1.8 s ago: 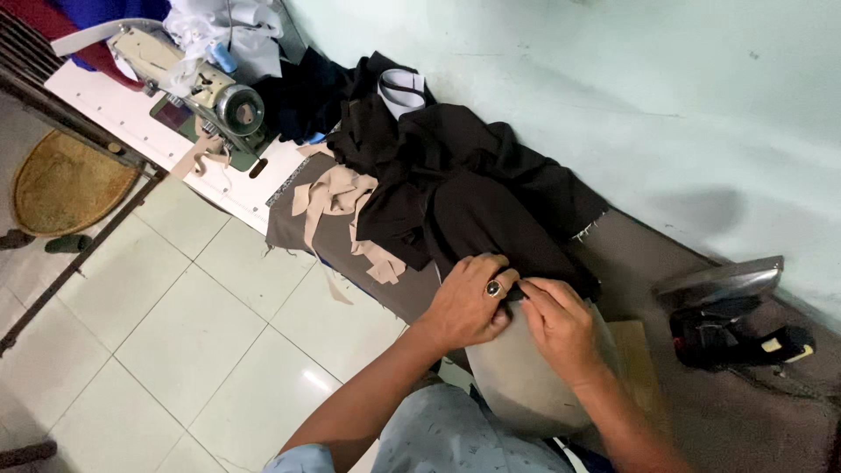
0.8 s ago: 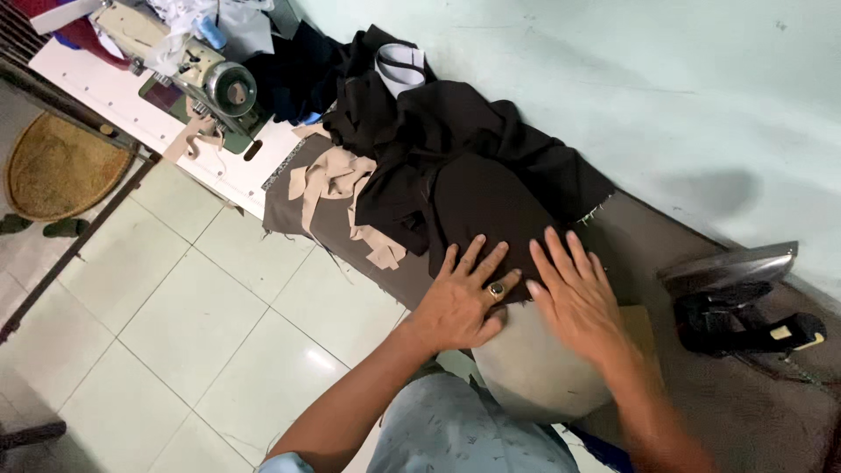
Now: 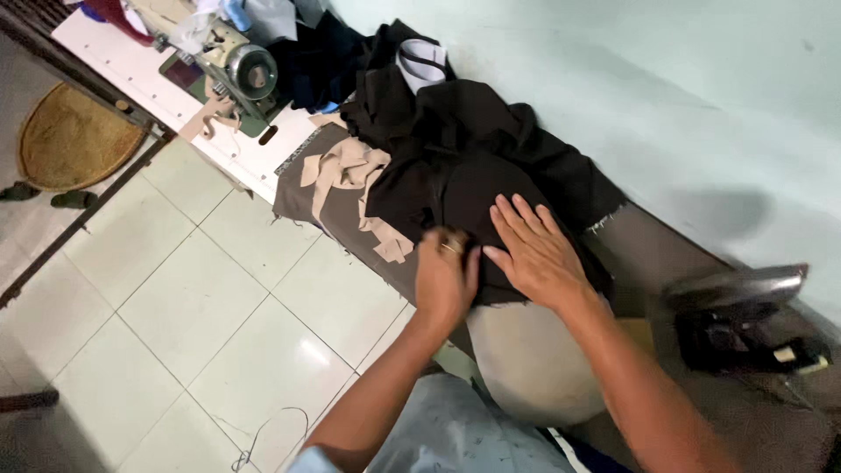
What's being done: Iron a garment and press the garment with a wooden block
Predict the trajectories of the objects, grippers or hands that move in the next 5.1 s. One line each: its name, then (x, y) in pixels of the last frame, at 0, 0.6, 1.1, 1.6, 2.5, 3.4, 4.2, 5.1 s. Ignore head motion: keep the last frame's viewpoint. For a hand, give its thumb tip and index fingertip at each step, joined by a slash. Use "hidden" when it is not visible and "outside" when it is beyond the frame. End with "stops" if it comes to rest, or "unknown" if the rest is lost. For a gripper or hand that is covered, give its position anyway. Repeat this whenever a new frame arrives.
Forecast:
steam iron with black handle: (742, 321) (742, 321) (742, 321) (742, 321) (657, 305) (492, 241) (525, 288) (552, 298)
left hand: (474, 251)/(465, 241) (446, 246)/(454, 260) (461, 266)/(467, 241) (483, 265)/(469, 231) (482, 265)/(454, 235) (430, 287)/(450, 290) (396, 323)/(417, 315) (445, 274)/(453, 288)
right hand: (489, 248)/(491, 210) (489, 259)/(485, 227) (478, 281)/(491, 234) (517, 287)/(556, 245) (636, 256)/(661, 285) (425, 220)/(482, 231) (449, 279)/(501, 270) (496, 264)/(546, 258)

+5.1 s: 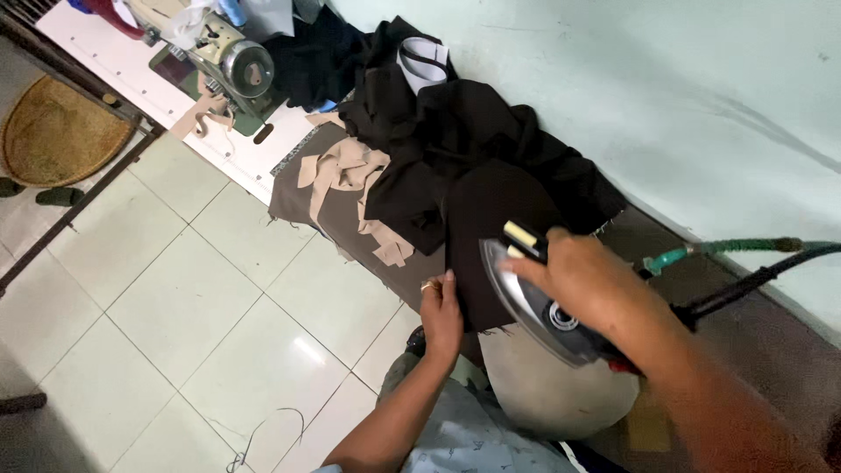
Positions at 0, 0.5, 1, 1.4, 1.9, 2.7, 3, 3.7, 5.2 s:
steam iron with black handle: (562, 305) (595, 254) (589, 270) (572, 230) (554, 214) (554, 250) (556, 267) (550, 304) (748, 321)
wooden block: (649, 414) (649, 414) (649, 414) (649, 414) (649, 414) (649, 414) (649, 414) (649, 414) (683, 370)
left hand: (446, 275)/(454, 289) (456, 277)/(460, 295) (454, 280)/(462, 292) (455, 280)/(463, 292) (456, 279)/(461, 294) (452, 277)/(459, 292) (449, 276)/(457, 290) (447, 282)/(455, 287) (472, 287)/(472, 252)
right hand: (504, 269)/(553, 262) (559, 185)/(605, 235) (547, 214)/(581, 245) (514, 181)/(563, 185) (544, 157)/(558, 166) (516, 219)/(534, 229) (514, 230)/(535, 243) (501, 276)/(514, 284) (651, 370)/(687, 343)

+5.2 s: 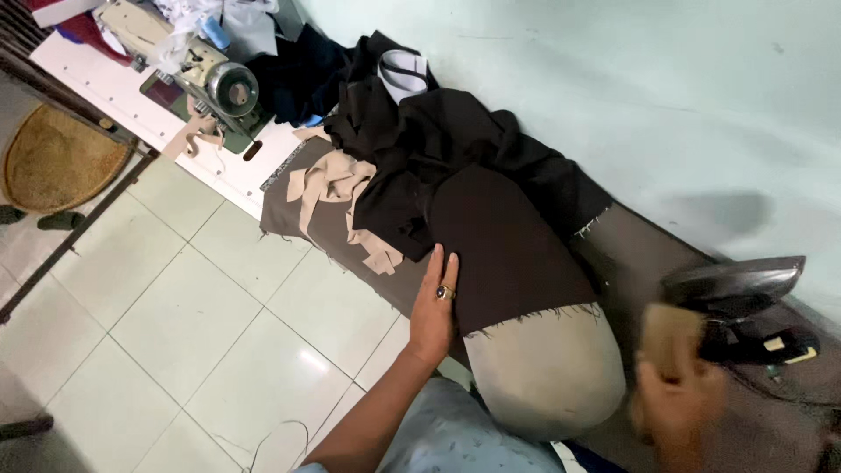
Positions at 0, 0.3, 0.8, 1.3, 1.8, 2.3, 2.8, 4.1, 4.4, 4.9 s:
dark brown garment: (470, 188) (470, 188) (470, 188) (470, 188) (470, 188) (470, 188) (470, 188) (472, 193) (476, 193) (485, 136)
wooden block: (668, 361) (527, 301) (468, 183) (483, 251) (498, 296) (492, 254) (494, 224) (646, 366) (641, 377) (641, 377)
left hand: (459, 290)/(455, 256) (452, 289)/(451, 257) (443, 285)/(456, 257) (433, 284)/(451, 255) (441, 257)/(430, 219) (465, 270)/(449, 233) (458, 271)/(425, 240) (432, 271)/(426, 262) (421, 247)/(414, 270) (310, 133)/(312, 162)
right hand: (643, 363)/(676, 334) (516, 297)/(532, 263) (453, 176)/(468, 144) (462, 244)/(482, 208) (464, 290)/(474, 249) (468, 253)/(479, 208) (474, 243)/(462, 198) (631, 366)/(649, 340) (616, 277)/(613, 287) (722, 119)/(730, 111)

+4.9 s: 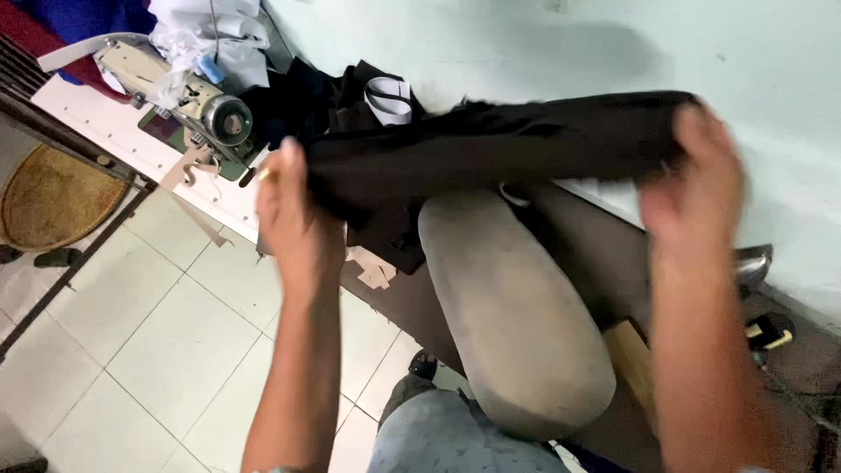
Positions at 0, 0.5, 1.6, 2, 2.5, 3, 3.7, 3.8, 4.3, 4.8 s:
dark brown garment: (460, 151) (464, 263) (462, 229) (467, 213) (461, 210) (441, 182) (452, 204) (459, 211) (455, 216) (493, 221)
left hand: (299, 155)/(302, 180) (374, 331)/(369, 341) (444, 190)/(436, 198) (451, 187)/(445, 191) (412, 237)/(406, 222) (456, 263)/(450, 230) (426, 294)/(427, 293) (429, 319)/(435, 313) (429, 276)/(427, 270) (514, 208)/(498, 202)
right hand: (671, 126)/(679, 119) (605, 337)/(602, 317) (543, 201)/(541, 183) (561, 243)/(554, 229) (575, 279)/(563, 266) (560, 142)/(560, 129) (585, 246)/(578, 226) (610, 259)/(605, 239) (544, 244)/(552, 220) (453, 292)/(473, 245)

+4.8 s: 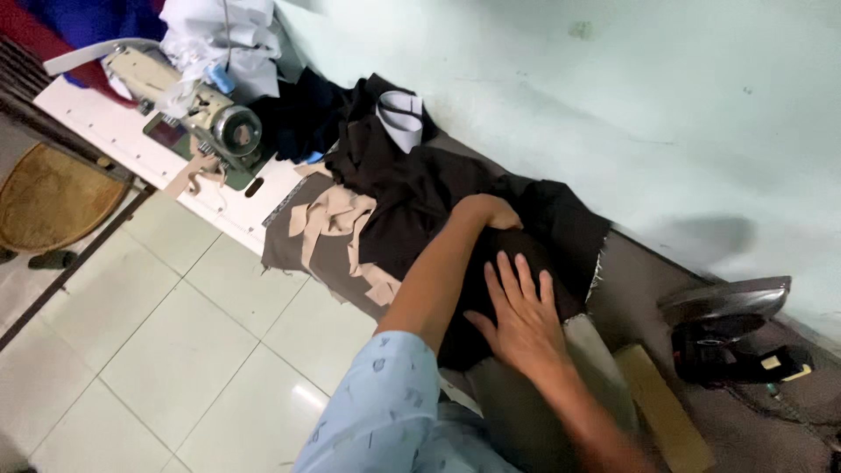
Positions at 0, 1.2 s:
dark brown garment: (506, 239) (473, 247)
left hand: (526, 225)/(508, 218) (460, 305)/(441, 272)
right hand: (468, 312)/(488, 265) (720, 329)/(737, 344)

